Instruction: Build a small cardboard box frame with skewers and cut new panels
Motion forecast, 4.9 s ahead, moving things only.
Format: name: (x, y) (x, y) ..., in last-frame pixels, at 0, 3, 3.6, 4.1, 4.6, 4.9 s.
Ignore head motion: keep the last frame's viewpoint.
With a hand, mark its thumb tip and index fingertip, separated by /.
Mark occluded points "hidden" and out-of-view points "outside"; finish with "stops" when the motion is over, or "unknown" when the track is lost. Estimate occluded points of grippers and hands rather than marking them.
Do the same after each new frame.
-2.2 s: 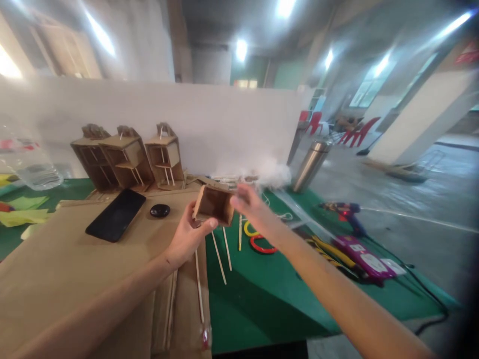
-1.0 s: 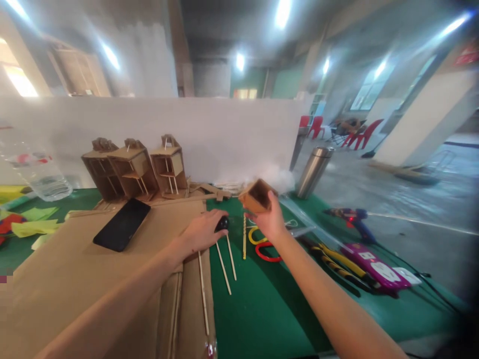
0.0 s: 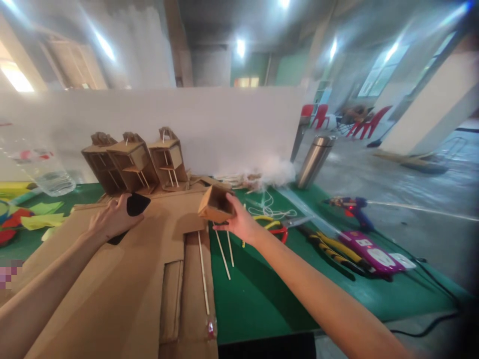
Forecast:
small open cardboard box with two holes: (216, 204) (321, 204) (285, 218) (310, 230) outside outside
black smartphone: (127, 216) (107, 254) stops
large notched cardboard sheet: (109, 274) hidden hidden (193, 303) (191, 284) (189, 279)
right hand: (227, 193)/(218, 196) (335, 198)/(322, 191) (297, 210)/(288, 207) (312, 221)/(302, 210) outside/(244, 334) outside/(241, 308)

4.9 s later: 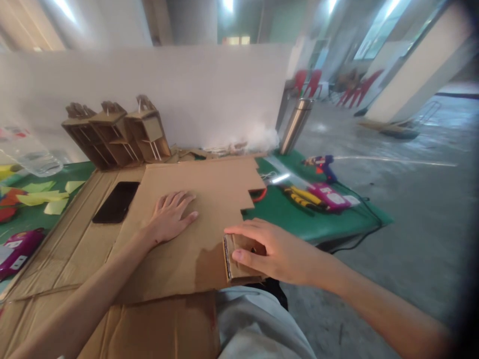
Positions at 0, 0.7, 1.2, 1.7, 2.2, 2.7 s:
small open cardboard box with two holes: (242, 258) (247, 261) (245, 261) (229, 246) (220, 243) (222, 234)
large notched cardboard sheet: (183, 225) (181, 221) (180, 222) (161, 227) (165, 219) (158, 220)
left hand: (195, 211)/(194, 197) (234, 293)/(237, 232) (226, 287)/(233, 235) (217, 272)/(215, 223) (212, 267)/(195, 213) (214, 258)/(205, 212)
right hand: (232, 258)/(222, 233) (235, 261)/(230, 245) (251, 225)/(248, 224) (234, 219)/(228, 215) (225, 211)/(226, 213) (226, 222)/(220, 208)

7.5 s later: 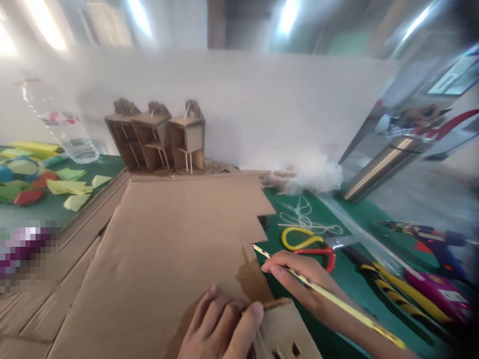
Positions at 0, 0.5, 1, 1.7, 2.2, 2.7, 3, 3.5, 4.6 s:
small open cardboard box with two holes: (284, 334) (254, 320) (253, 255) (249, 251) (248, 253) (248, 251) (249, 252) (255, 252) (280, 280)
large notched cardboard sheet: (168, 269) (168, 269) (168, 269) (168, 269) (168, 269) (168, 269) (168, 269) (168, 269) (195, 274)
yellow pencil: (328, 295) (316, 325) (292, 272) (286, 271) (286, 270) (286, 269) (287, 270) (293, 269) (339, 289)
small cardboard model elevator car: (188, 138) (188, 138) (186, 136) (185, 146) (185, 151) (188, 146) (189, 144) (190, 149) (196, 152)
left hand: (240, 326)/(256, 307) (230, 354)/(226, 269) (185, 154)/(178, 144) unknown
right hand: (268, 264)/(262, 275) outside/(251, 269) (257, 267)/(260, 231) (252, 263)/(255, 231) (253, 264)/(255, 231) (252, 264)/(255, 228) (253, 266)/(255, 230) (261, 257)/(260, 228) (299, 283)/(284, 236)

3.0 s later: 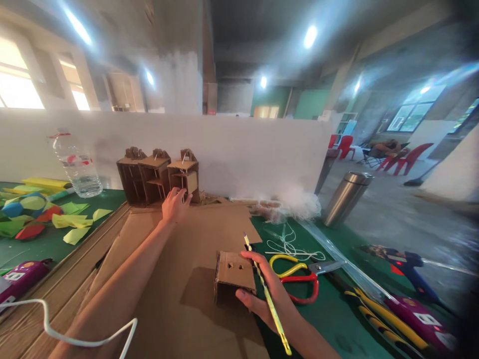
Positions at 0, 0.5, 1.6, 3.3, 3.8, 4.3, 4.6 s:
small open cardboard box with two holes: (236, 278) (240, 279) (257, 301) outside (349, 287) (321, 273) (322, 270)
large notched cardboard sheet: (182, 285) (182, 285) (183, 292) (225, 301) (235, 316) (251, 340) (251, 340)
yellow pencil: (268, 295) (272, 293) (301, 304) (434, 315) (369, 262) (357, 285) (356, 282)
left hand: (190, 196)/(187, 192) (190, 198)/(183, 194) (222, 296)/(237, 279) (160, 234)/(153, 241) unknown
right hand: (238, 292)/(241, 258) (245, 282)/(245, 255) (270, 300)/(261, 261) (384, 301)/(361, 294) (340, 253)/(330, 250) (319, 269)/(329, 252) (321, 266)/(331, 252)

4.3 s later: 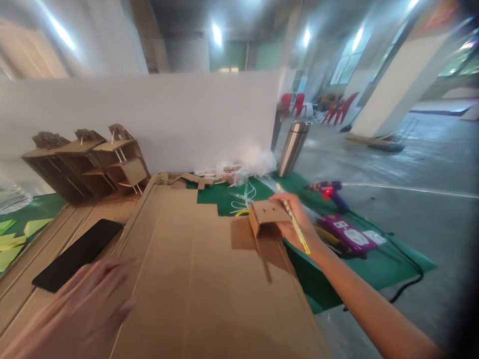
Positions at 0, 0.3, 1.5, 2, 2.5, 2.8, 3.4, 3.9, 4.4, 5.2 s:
yellow pencil: (293, 219) (293, 217) (295, 222) (295, 221) (295, 222) (294, 222) (294, 221) (352, 278) (313, 257) (372, 272)
left hand: (142, 294)/(156, 254) (244, 254)/(235, 210) (267, 235)/(264, 202) (266, 235)/(269, 206) (263, 242)/(269, 206) (262, 241)/(268, 206) (264, 233)/(268, 210) stops
right hand: (267, 216)/(273, 199) (268, 213)/(275, 199) (272, 219)/(278, 204) (271, 219)/(279, 204) (270, 219)/(279, 204) (270, 219)/(278, 205) (270, 219)/(278, 202) (302, 238)/(285, 251) (266, 231)/(274, 252) (309, 233)/(312, 254)

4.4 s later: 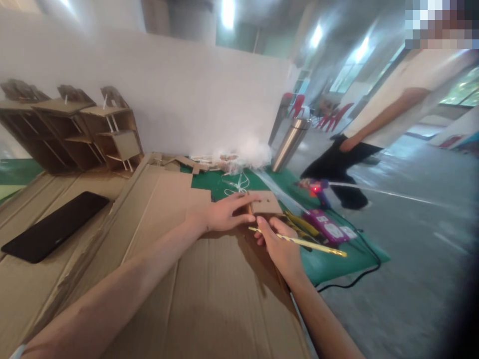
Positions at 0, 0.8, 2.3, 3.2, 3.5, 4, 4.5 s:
small open cardboard box with two holes: (265, 206) (264, 206) (248, 184) stops
yellow pencil: (298, 241) (346, 257) (292, 215) (288, 216) (289, 218) (289, 216) (292, 214)
left hand: (255, 218)/(261, 198) (254, 218)/(261, 198) (241, 192)/(241, 173) stops
right hand: (258, 216)/(262, 236) (296, 221)/(295, 240) (251, 202)/(254, 221) (252, 209)/(257, 226) (252, 207)/(257, 225) (251, 205)/(255, 223) (257, 197)/(252, 213)

